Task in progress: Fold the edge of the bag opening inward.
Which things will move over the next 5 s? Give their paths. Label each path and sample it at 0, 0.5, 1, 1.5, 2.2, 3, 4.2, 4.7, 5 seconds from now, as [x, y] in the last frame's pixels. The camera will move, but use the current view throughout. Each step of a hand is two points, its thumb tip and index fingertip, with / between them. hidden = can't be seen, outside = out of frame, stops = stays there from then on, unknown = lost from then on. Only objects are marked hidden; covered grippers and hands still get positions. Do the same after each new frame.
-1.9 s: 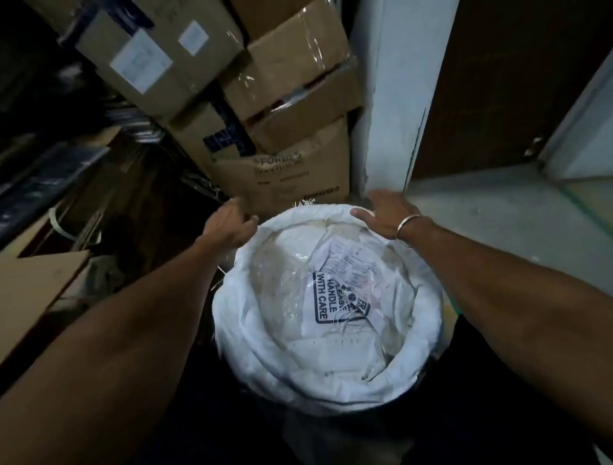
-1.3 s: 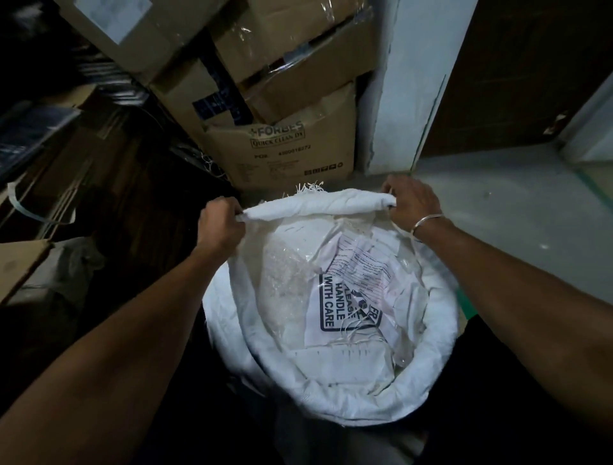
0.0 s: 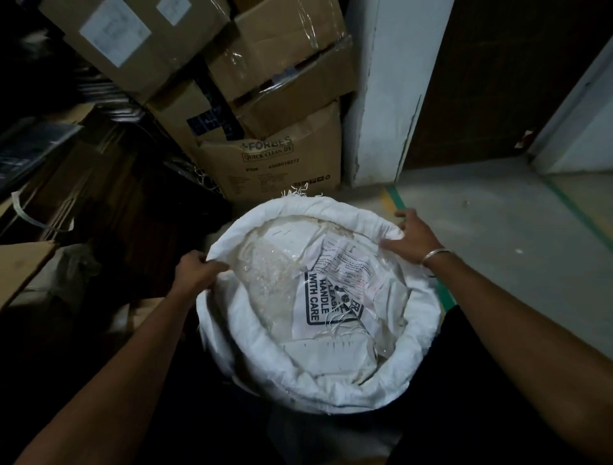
white woven sack: [321, 305] [319, 306] [321, 306] [322, 307] [322, 310] [318, 314] [314, 315] [311, 308] [319, 314]
left hand: [228, 268]/[215, 268] [226, 305]/[206, 301] [232, 316]/[217, 316] [246, 338]/[223, 332] [249, 329]/[217, 337] [322, 346]/[297, 321] [348, 308]/[332, 305] [417, 325]/[397, 326] [388, 264]/[404, 223]
right hand: [381, 241]/[395, 220] [406, 261]/[418, 252] [417, 274]/[425, 262] [432, 295]/[442, 289] [424, 298]/[432, 301] [362, 320]/[362, 322] [402, 292]/[382, 281] [401, 277]/[408, 282] [419, 280]/[412, 266]

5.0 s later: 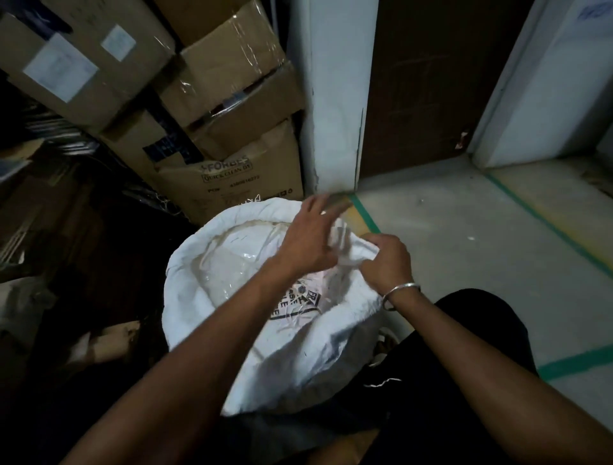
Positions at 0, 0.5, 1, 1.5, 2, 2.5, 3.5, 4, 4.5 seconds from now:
white woven sack: [276, 307] [280, 306] [288, 306] [286, 308] [276, 311] [267, 305] [267, 317] [269, 313] [268, 321]
left hand: [333, 251]/[343, 213] [301, 227]/[322, 214] [299, 223]/[299, 199] [249, 214]/[255, 201] [220, 218]/[221, 209] [187, 238]/[182, 229] [156, 293]/[150, 296] [121, 313]/[119, 325] [106, 319]/[76, 310]
right hand: [364, 262]/[356, 251] [326, 251]/[336, 238] [304, 220]/[308, 220] [265, 211]/[269, 193] [234, 218]/[229, 193] [203, 244]/[193, 218] [168, 277]/[148, 272] [110, 404]/[146, 334] [198, 326]/[210, 331]

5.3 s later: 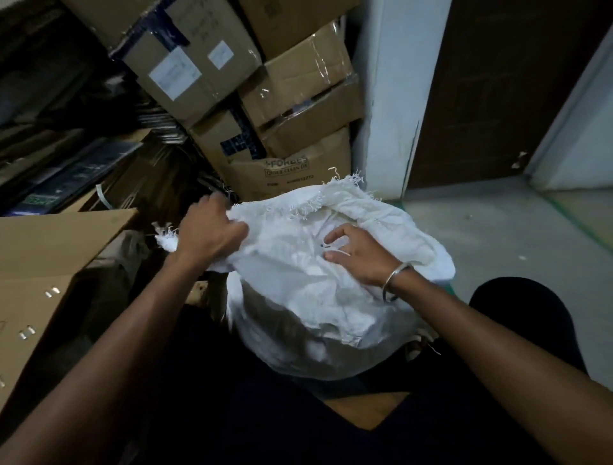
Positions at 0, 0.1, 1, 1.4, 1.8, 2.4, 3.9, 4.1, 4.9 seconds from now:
white woven sack: [326, 280] [325, 282] [319, 290] [324, 290] [320, 271] [337, 275] [328, 276] [326, 274] [305, 276]
left hand: [240, 226]/[230, 223] [272, 229]/[276, 205] [385, 270]/[378, 250] [384, 243]/[358, 253] [429, 325]/[394, 319] [209, 263]/[202, 250] [161, 187]/[163, 184] [166, 163]/[163, 164] [185, 162]/[187, 159]
right hand: [324, 252]/[326, 245] [323, 240]/[323, 239] [384, 243]/[382, 238] [431, 203]/[438, 175] [425, 190]/[411, 199] [423, 202]/[449, 193] [480, 177]/[502, 209] [456, 216]/[468, 228] [257, 164]/[255, 160]

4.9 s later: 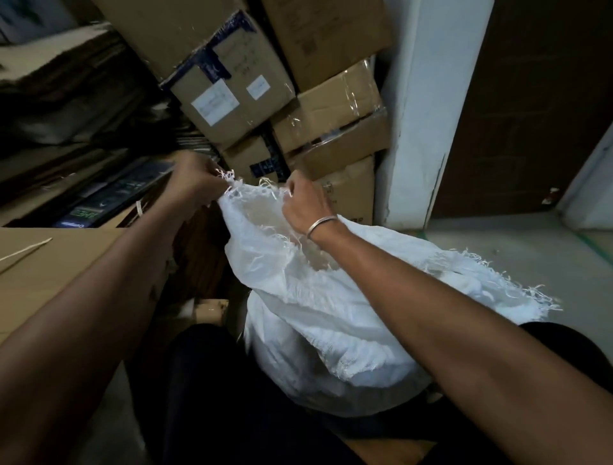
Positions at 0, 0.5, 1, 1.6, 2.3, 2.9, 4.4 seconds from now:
white woven sack: [330, 307] [328, 304] [336, 283] [333, 274] [327, 277] [339, 260] [349, 266]
left hand: [225, 188]/[227, 185] [234, 170]/[232, 171] [224, 117]/[232, 113] [256, 133]/[255, 128] [234, 159]/[236, 151] [287, 145]/[291, 137] [299, 173]/[307, 165]
right hand: [291, 193]/[289, 190] [264, 210]/[299, 212] [330, 168]/[327, 169] [301, 202]/[313, 191] [344, 197]/[339, 189] [360, 161]/[358, 154] [380, 186]/[375, 177]

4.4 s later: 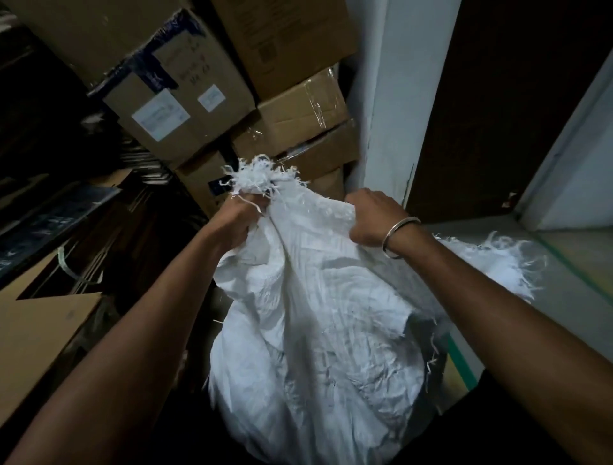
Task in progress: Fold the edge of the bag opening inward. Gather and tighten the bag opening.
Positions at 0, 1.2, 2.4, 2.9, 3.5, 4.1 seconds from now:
white woven sack: [326, 326] [322, 319] hidden [308, 318] [327, 344] [345, 352]
left hand: [261, 213]/[270, 206] [236, 190]/[224, 201] unknown
right hand: [356, 228]/[349, 217] [360, 240]/[375, 222] unknown

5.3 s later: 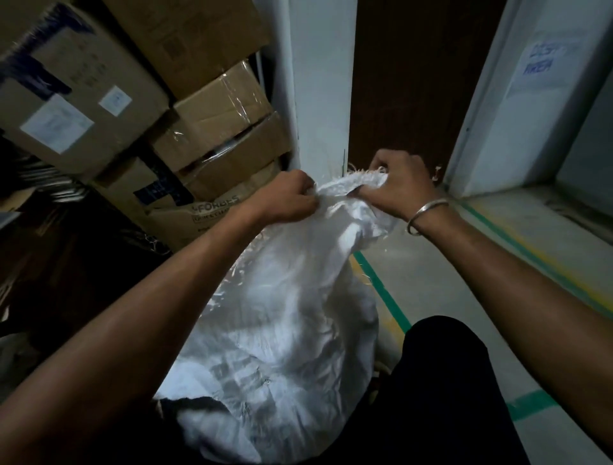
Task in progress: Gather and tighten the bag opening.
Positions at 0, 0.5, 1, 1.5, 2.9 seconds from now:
white woven sack: [278, 326] [274, 335] [276, 341] [270, 345] [253, 359]
left hand: [316, 202]/[300, 205] [333, 187]/[315, 198] [327, 212]/[320, 200] [288, 257]/[284, 235] [293, 204]/[290, 218]
right hand: [348, 192]/[366, 178] [326, 216]/[340, 184] [326, 231]/[337, 200] [326, 225]/[341, 198] [271, 272]/[274, 241]

